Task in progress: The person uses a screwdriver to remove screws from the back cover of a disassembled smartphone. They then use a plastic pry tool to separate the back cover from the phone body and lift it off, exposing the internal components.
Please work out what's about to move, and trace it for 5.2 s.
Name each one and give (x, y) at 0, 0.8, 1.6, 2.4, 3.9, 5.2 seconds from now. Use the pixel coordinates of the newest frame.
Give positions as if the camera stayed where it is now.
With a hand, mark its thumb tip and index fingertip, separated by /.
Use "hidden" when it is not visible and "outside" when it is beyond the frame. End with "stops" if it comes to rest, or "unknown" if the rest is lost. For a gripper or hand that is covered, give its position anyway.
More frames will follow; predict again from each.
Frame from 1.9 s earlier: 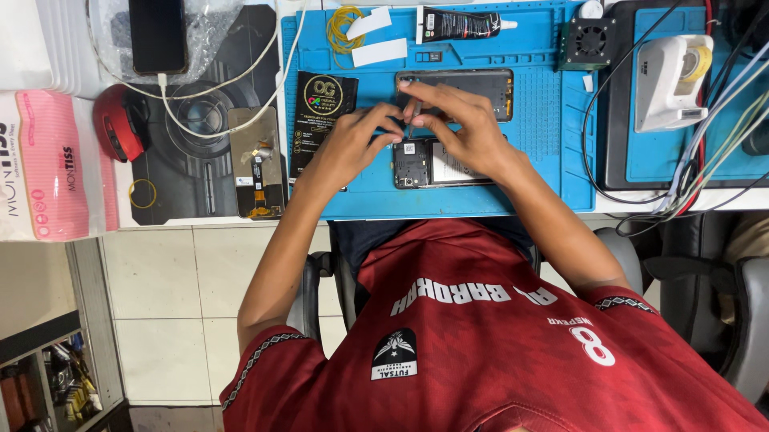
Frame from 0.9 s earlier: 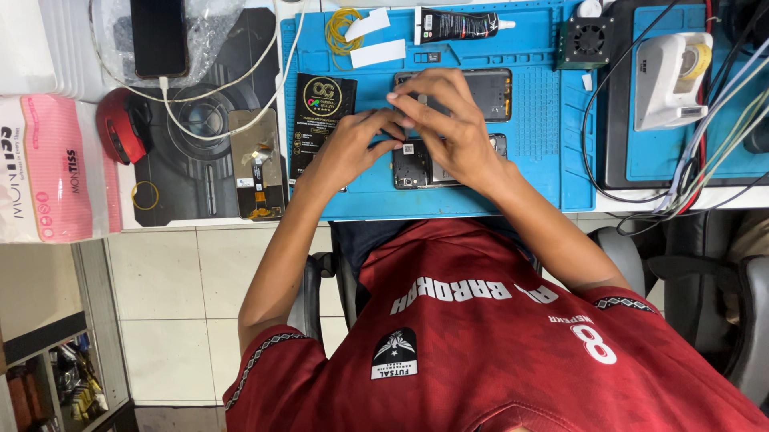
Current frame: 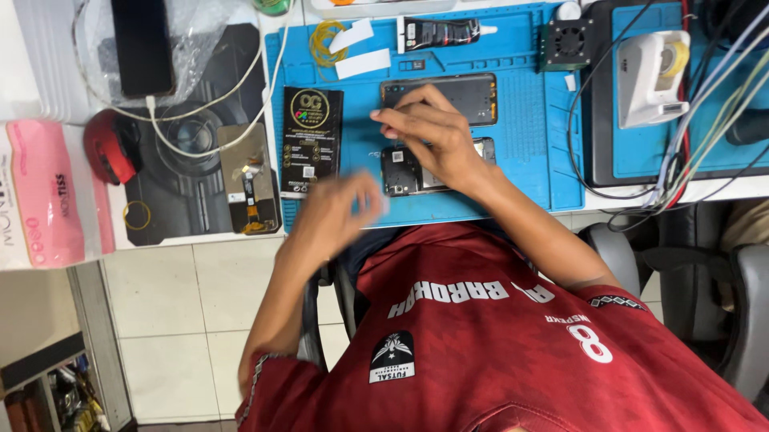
precision screwdriver with red cap: (383, 127) (383, 128) (385, 128) (505, 51) (473, 75) (541, 89)
left hand: (376, 208)/(369, 202) (370, 304)/(376, 296) (376, 223)/(370, 191) (414, 116)/(419, 101) (437, 112)/(428, 109) (505, 136)/(492, 124)
right hand: (395, 135)/(374, 112) (390, 139)/(372, 112) (396, 136)/(375, 112) (512, 39)/outside (481, 63)/(497, 26) (556, 72)/(564, 41)

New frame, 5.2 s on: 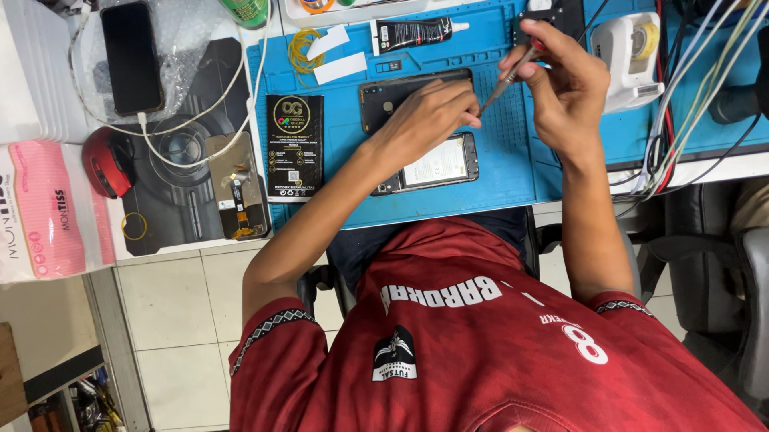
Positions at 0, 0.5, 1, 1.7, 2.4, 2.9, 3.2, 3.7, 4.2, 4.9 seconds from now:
precision screwdriver with red cap: (508, 78) (506, 90) (486, 103) (477, 113) (478, 115) (477, 117) (470, 118) (472, 108) (476, 115) (483, 106)
left hand: (481, 128)/(468, 117) (482, 130)/(471, 122) (454, 103)/(451, 99) (407, 92)/(407, 83) (415, 104)/(412, 98) (416, 110)/(412, 101) (416, 106)/(413, 100) (413, 109)/(409, 103) (418, 101)/(411, 95) (452, 106)/(455, 97)
right hand: (522, 60)/(525, 29) (520, 77)/(519, 47) (496, 87)/(490, 60) (480, 116)/(477, 90) (470, 119)/(476, 96) (474, 117)/(476, 95) (465, 115)/(468, 98) (473, 108)/(467, 89) (475, 110)/(473, 90) (488, 104)/(486, 74)

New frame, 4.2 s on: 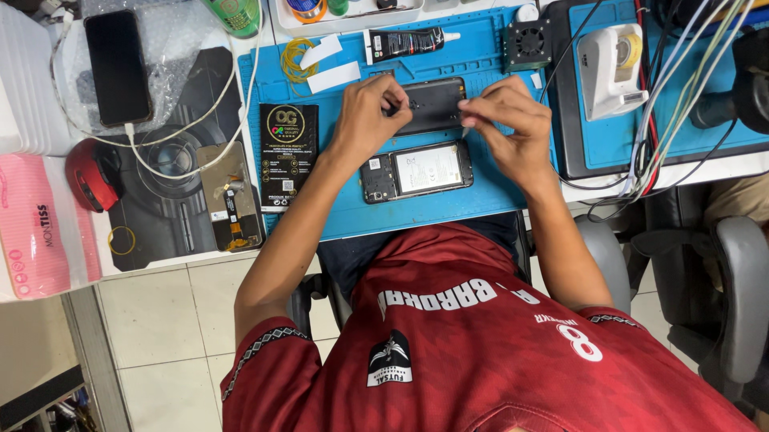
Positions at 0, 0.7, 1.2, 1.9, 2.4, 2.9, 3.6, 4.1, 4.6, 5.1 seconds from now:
precision screwdriver with red cap: (465, 124) (472, 115) (496, 109) (497, 111) (486, 112) (481, 120) (479, 120) (469, 122) (477, 120) (477, 121)
left hand: (407, 109)/(400, 104) (441, 115)/(444, 106) (460, 133)/(456, 129) (466, 136)/(456, 131) (466, 136)/(459, 129) (435, 108)/(435, 102) (395, 79)/(393, 82) (405, 104)/(403, 98) stops
right hand: (464, 118)/(461, 99) (476, 112)/(474, 83) (510, 96)/(519, 67) (506, 99)/(520, 72) (490, 105)/(497, 73) (485, 113)/(489, 82) (480, 121)/(481, 89) (467, 124)/(470, 98) (486, 112)/(479, 94) (477, 119)/(475, 97)

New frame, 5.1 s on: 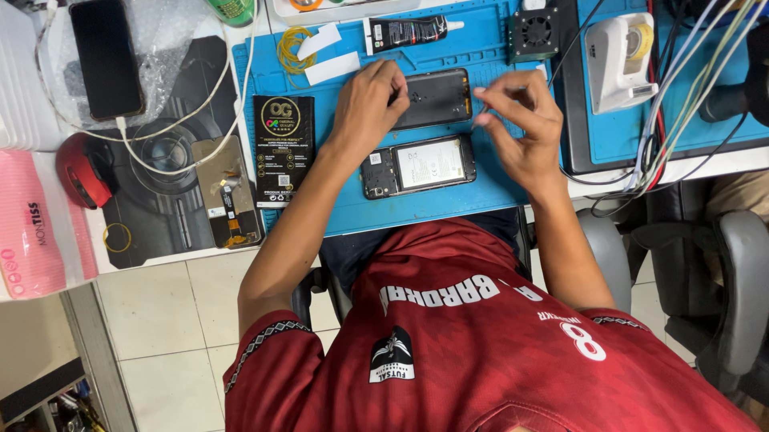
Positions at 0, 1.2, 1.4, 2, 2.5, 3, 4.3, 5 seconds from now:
precision screwdriver with red cap: (478, 115) (476, 116) (476, 116) (497, 111) (492, 115) (487, 121) (477, 133) (475, 133)
left hand: (403, 98)/(396, 91) (418, 96)/(418, 88) (419, 97)/(422, 89) (456, 133)/(460, 78) (458, 137)/(463, 84) (464, 147)/(470, 93) (405, 96)/(406, 89) (409, 102)/(405, 101)
right hand: (478, 112)/(477, 90) (481, 111)/(478, 86) (484, 111)/(478, 91) (522, 98)/(528, 79) (514, 100)/(519, 80) (493, 111)/(498, 85) (480, 128)/(480, 110) (475, 130)/(475, 111)

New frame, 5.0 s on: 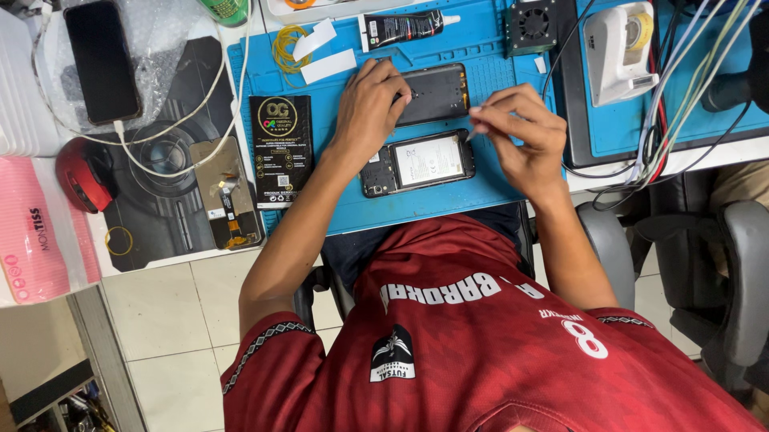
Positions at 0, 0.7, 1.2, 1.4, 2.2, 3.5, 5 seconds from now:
precision screwdriver with red cap: (473, 130) (470, 127) (475, 127) (474, 125) (478, 126) (495, 117) (483, 133)
left hand: (407, 99)/(403, 98) (425, 108)/(419, 101) (433, 114)/(426, 99) (442, 121)/(435, 106) (457, 139)/(456, 120) (465, 141)/(459, 127) (422, 72)/(418, 63)
right hand: (473, 126)/(473, 107) (465, 130)/(471, 103) (476, 120)/(475, 103) (469, 127)/(474, 104) (495, 111)/(490, 93) (511, 104)/(520, 79) (484, 130)/(494, 91)

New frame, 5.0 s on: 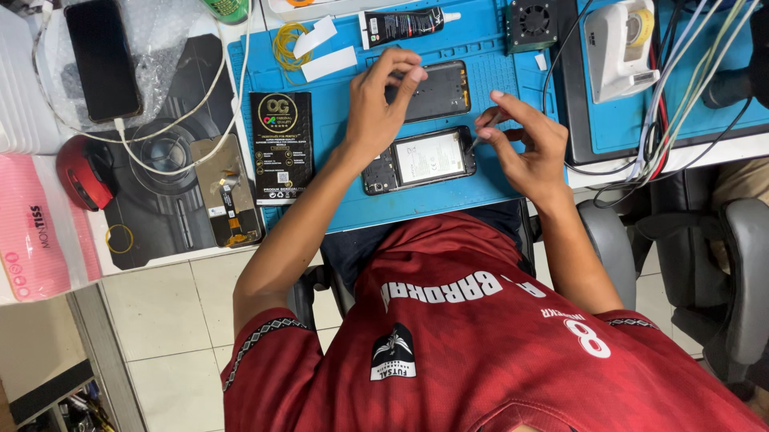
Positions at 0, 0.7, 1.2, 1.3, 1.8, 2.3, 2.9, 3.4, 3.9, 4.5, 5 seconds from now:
precision screwdriver with red cap: (483, 132) (477, 137) (481, 137) (481, 138) (480, 134) (478, 138) (475, 136) (477, 139) (476, 138) (503, 122) (500, 121)
left hand: (421, 71)/(417, 62) (413, 68)/(410, 66) (406, 91)/(409, 84) (409, 93)/(409, 83) (410, 91)/(406, 91) (407, 89)/(403, 91) (422, 97)/(416, 93) (441, 102)/(440, 95) (456, 131)/(456, 125) (465, 133)/(464, 135) (466, 131)/(463, 131)
right hand: (483, 128)/(494, 90) (475, 142)/(480, 109) (486, 140)/(486, 116) (486, 137)/(480, 115) (477, 139)/(478, 117) (471, 138)/(479, 114) (469, 138)/(476, 111) (484, 131)/(478, 109) (483, 132)/(478, 115) (524, 115)/(541, 93) (514, 116)/(538, 90)

